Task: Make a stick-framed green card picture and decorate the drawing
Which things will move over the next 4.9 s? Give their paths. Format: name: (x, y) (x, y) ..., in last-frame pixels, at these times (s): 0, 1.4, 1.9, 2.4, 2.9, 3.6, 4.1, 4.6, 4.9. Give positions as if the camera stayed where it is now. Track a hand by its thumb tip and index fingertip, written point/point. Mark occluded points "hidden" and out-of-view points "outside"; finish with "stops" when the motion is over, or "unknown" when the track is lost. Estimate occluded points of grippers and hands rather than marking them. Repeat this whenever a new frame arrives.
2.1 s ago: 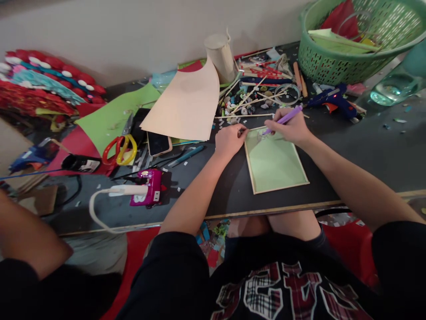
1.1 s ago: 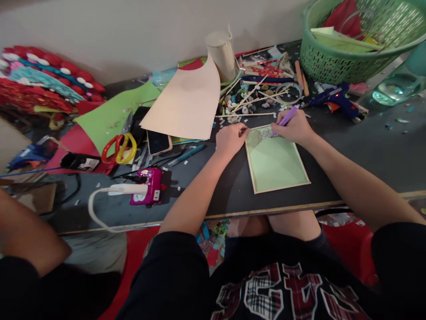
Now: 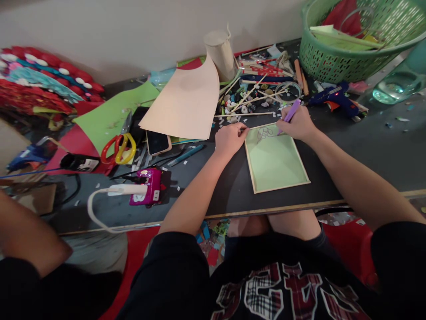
purple pen: (290, 116) (277, 124) (276, 126) (274, 130) (272, 139) (263, 166) (301, 119) stops
right hand: (274, 125)/(281, 122) (256, 129)/(270, 131) (261, 130)/(270, 134) (261, 136)/(270, 137) (261, 148)/(269, 147) (251, 173)/(266, 172) (279, 119)/(293, 123) (279, 121)/(292, 124) (282, 124)/(292, 128)

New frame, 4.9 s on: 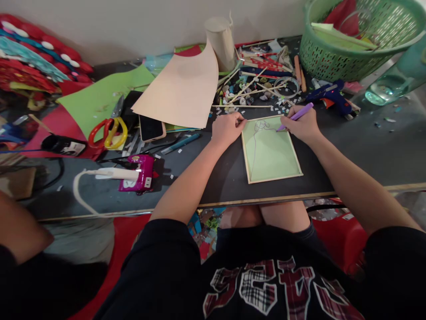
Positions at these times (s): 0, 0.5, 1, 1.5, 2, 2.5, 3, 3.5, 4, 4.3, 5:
purple pen: (296, 116) (296, 121) (298, 131) (305, 145) (307, 149) (272, 118) (268, 128) (265, 131) (303, 115) (296, 117) (301, 118)
right hand: (279, 119)/(289, 123) (279, 125)/(289, 127) (279, 138)/(292, 138) (287, 155)/(301, 154) (288, 164)/(305, 156) (257, 124)/(268, 125) (250, 134)/(264, 134) (247, 139)/(263, 136) (280, 116)/(294, 120) (277, 118)/(288, 122) (279, 128)/(294, 125)

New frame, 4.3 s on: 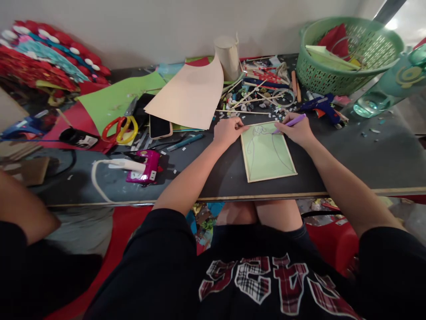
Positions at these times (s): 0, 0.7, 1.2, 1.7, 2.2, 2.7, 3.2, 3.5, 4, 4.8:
purple pen: (291, 124) (295, 125) (306, 118) (294, 124) (278, 127) (274, 128) (268, 126) (267, 126) (266, 129) (265, 130)
left hand: (247, 127)/(243, 129) (248, 127)/(242, 129) (244, 116)/(241, 119) (242, 124)/(245, 118) (251, 134)/(254, 129) (253, 134)/(254, 127) (254, 131)/(254, 123) (253, 131)/(252, 127) (254, 134)/(251, 133) (251, 134)/(250, 132)
right hand: (273, 124)/(284, 128) (276, 133)/(289, 131) (290, 112)/(298, 122) (285, 112)/(290, 121) (272, 120)/(282, 126) (267, 122)/(279, 127) (263, 126)/(270, 127) (265, 124)/(268, 129) (260, 131)/(266, 132) (259, 132)/(263, 134)

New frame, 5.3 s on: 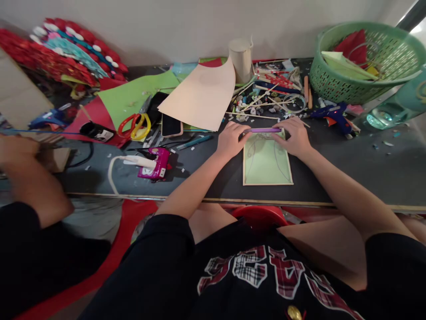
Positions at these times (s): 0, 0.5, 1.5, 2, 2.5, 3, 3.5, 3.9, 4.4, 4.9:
purple pen: (264, 131) (270, 132) stops
large beige paper sheet: (202, 96) (202, 94) (304, 50) (343, 49) (377, 49) (383, 54) stops
left hand: (250, 133)/(251, 130) (233, 119)/(225, 104) (260, 141)/(263, 134) (222, 115)/(218, 111) (224, 113)/(221, 114) (229, 117)/(231, 114) (240, 105)/(238, 108) (238, 103)/(236, 106) (237, 112)/(242, 98) (242, 98)/(239, 102)
right hand: (270, 134)/(271, 131) (279, 132)/(281, 133) (292, 77)/(293, 64) unknown

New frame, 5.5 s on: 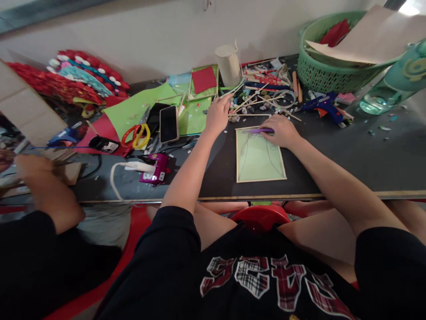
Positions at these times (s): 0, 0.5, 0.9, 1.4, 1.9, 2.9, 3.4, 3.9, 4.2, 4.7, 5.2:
purple pen: (262, 131) (254, 122) stops
small pale paper roll: hidden (243, 125) (253, 128) stops
left hand: (231, 102)/(233, 95) (245, 126)/(247, 120) (252, 128)/(252, 126) (256, 131)/(249, 128) (250, 128)/(251, 125) (254, 134)/(253, 123) (254, 131)/(254, 127) (254, 131)/(252, 131) (252, 130)/(251, 132) (252, 131)/(252, 131) (254, 132)/(254, 128)
right hand: (261, 133)/(257, 131) (257, 123)/(255, 116) (251, 128)/(249, 123) (252, 133)/(248, 125) (255, 130)/(250, 124) (255, 130)/(251, 127) (253, 132)/(251, 128) stops

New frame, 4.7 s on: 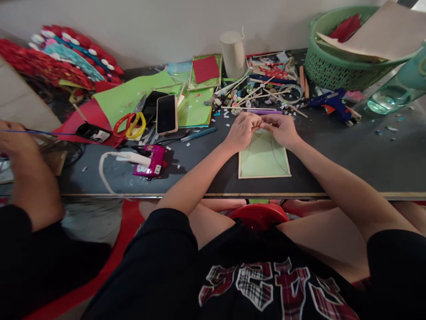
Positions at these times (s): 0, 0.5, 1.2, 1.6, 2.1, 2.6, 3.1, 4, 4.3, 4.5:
stick-framed green card: (264, 151) (264, 151) (264, 151) (264, 151) (264, 151) (264, 151) (264, 151) (260, 142) (262, 136) (261, 136)
left hand: (257, 126)/(256, 126) (258, 126)/(258, 122) (261, 127)/(265, 116) (259, 121)/(263, 110) (261, 123)/(262, 113) (262, 125)/(263, 123) (263, 127)/(263, 132) (258, 117)/(256, 115) (252, 107)/(253, 104) (243, 108)/(252, 118)
right hand: (256, 126)/(255, 123) (257, 127)/(255, 124) (259, 127)/(259, 122) (260, 121)/(259, 121) (260, 121)/(259, 119) (262, 121)/(258, 125) (262, 127)/(261, 129) (276, 124)/(280, 125) (276, 118)/(280, 119) (275, 116)/(278, 120)

